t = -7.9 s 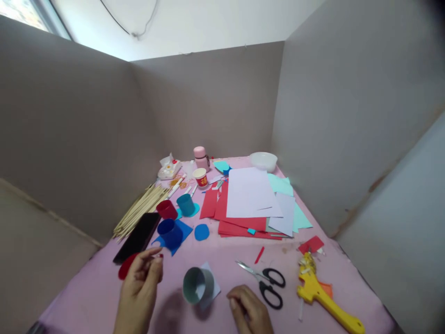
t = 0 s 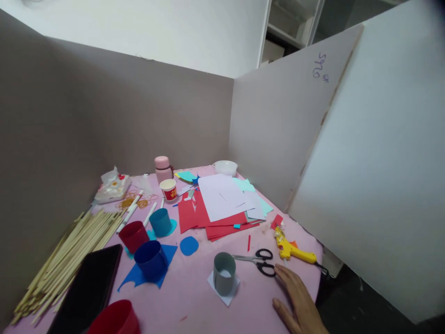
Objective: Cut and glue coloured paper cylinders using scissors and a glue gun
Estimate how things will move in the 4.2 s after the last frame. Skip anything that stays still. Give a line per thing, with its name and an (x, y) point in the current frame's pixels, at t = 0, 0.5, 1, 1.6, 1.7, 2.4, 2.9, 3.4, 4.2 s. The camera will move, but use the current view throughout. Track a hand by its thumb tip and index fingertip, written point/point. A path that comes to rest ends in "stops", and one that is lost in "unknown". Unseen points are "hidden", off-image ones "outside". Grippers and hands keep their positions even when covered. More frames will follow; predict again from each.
right hand: (276, 299)/(275, 272) (277, 303)/(274, 276) (246, 265)/(243, 243) (237, 249)/(227, 241) (238, 248)/(228, 240) (265, 173)/(258, 168) (224, 290)/(227, 241) (263, 259)/(254, 250) (198, 301)/(188, 267)

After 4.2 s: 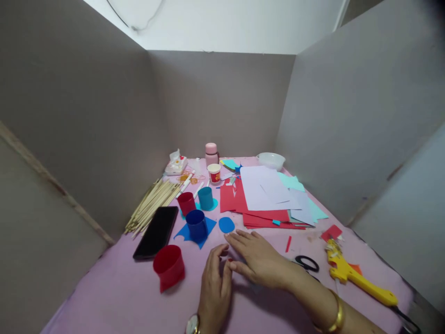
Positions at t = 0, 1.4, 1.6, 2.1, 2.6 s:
black-handled scissors: (300, 264) (293, 245) (281, 225) (266, 222) (271, 220)
grey paper cylinder with white base: hidden (251, 243) (245, 219) (244, 229) (245, 225)
left hand: (228, 260)/(228, 247) (256, 241)/(241, 217) (248, 217)/(228, 198) (250, 235)/(232, 213) (229, 213)/(230, 207)
right hand: (229, 267)/(223, 237) (294, 244)/(288, 243) (275, 221)/(276, 225) (253, 226)/(260, 219) (260, 225)/(264, 219)

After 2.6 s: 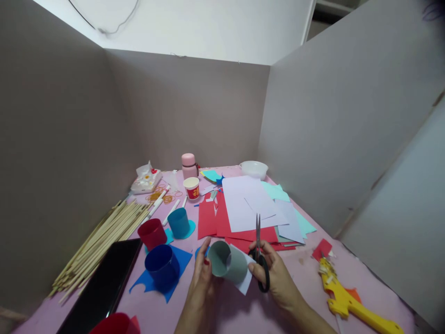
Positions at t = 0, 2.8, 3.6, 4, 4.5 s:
black-handled scissors: (259, 254) (253, 291) (248, 286) (250, 277) (264, 257)
grey paper cylinder with white base: (228, 262) (214, 221) stops
turquoise paper cylinder with round base: (179, 223) (179, 223) (179, 223) (180, 225) (221, 259)
left hand: (205, 252)/(208, 237) outside (172, 242)/(171, 237) (183, 218)/(183, 211) (216, 258)/(212, 265)
right hand: (246, 264)/(251, 250) (258, 274)/(238, 283) (250, 277)/(232, 285) (253, 270)/(233, 278) (254, 261)/(245, 246)

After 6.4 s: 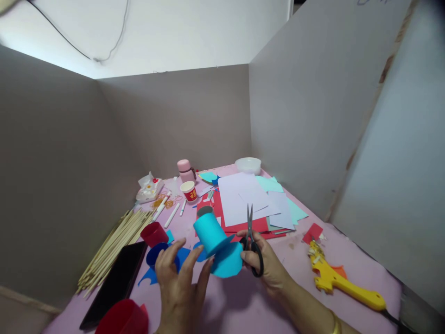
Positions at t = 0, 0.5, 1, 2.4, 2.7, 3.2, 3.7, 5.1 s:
black-handled scissors: (251, 240) (245, 250) (231, 293) (229, 305) (226, 296) (259, 286) (251, 309) (236, 304)
turquoise paper cylinder with round base: (210, 234) (218, 239) (223, 237) outside (189, 323) (193, 309) (205, 324) (207, 315)
left hand: (203, 259)/(202, 248) (205, 245)/(202, 227) (210, 240)/(211, 219) unknown
right hand: (238, 254)/(238, 236) (234, 268)/(232, 244) (236, 286)/(215, 279) (224, 305)/(214, 302) (237, 283)/(217, 280) (256, 305)/(245, 291) outside/(237, 324) outside

